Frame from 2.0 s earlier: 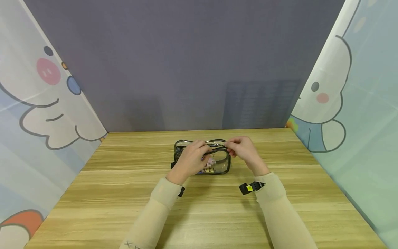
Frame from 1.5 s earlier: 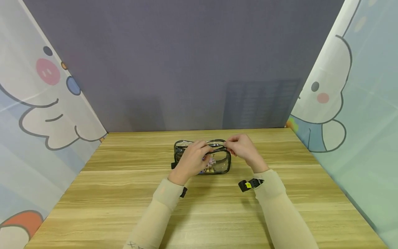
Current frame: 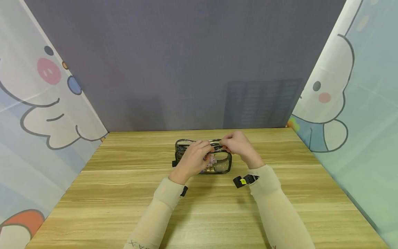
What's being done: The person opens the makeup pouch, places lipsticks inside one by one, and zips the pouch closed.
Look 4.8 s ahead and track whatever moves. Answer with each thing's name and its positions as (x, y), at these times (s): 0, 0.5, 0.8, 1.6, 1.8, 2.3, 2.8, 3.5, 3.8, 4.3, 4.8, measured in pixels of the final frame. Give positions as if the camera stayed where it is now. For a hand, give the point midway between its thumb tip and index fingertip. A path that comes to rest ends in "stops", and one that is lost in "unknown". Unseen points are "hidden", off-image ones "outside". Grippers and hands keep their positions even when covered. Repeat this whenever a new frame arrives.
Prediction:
left hand: (211, 156) (212, 155) (211, 155) (203, 156) (203, 156) (204, 156) (204, 156) (203, 156) (204, 156) (203, 156) (205, 152)
right hand: (222, 146) (219, 146) (219, 146) (218, 147) (218, 148) (214, 147) (216, 147) (219, 148) (220, 153) stops

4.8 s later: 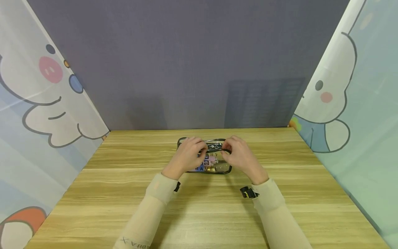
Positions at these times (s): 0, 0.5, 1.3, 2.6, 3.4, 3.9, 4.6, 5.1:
left hand: (206, 152) (212, 148) (217, 148) (216, 149) (211, 148) (208, 149) (209, 149) (205, 149)

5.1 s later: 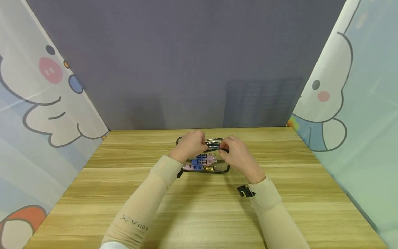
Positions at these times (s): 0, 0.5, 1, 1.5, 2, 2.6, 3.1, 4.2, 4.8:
left hand: (203, 149) (202, 148) (200, 148) (197, 148) (196, 148) (195, 148) (192, 148) (189, 147) (187, 146)

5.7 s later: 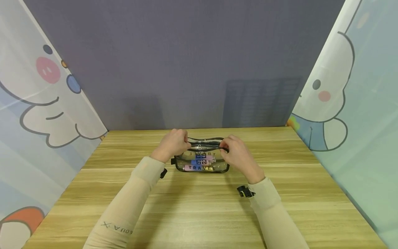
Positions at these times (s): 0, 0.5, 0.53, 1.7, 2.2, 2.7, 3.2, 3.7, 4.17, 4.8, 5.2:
left hand: (185, 146) (185, 146) (185, 146) (182, 146) (181, 145) (181, 145) (180, 146) (177, 146) (176, 145) stops

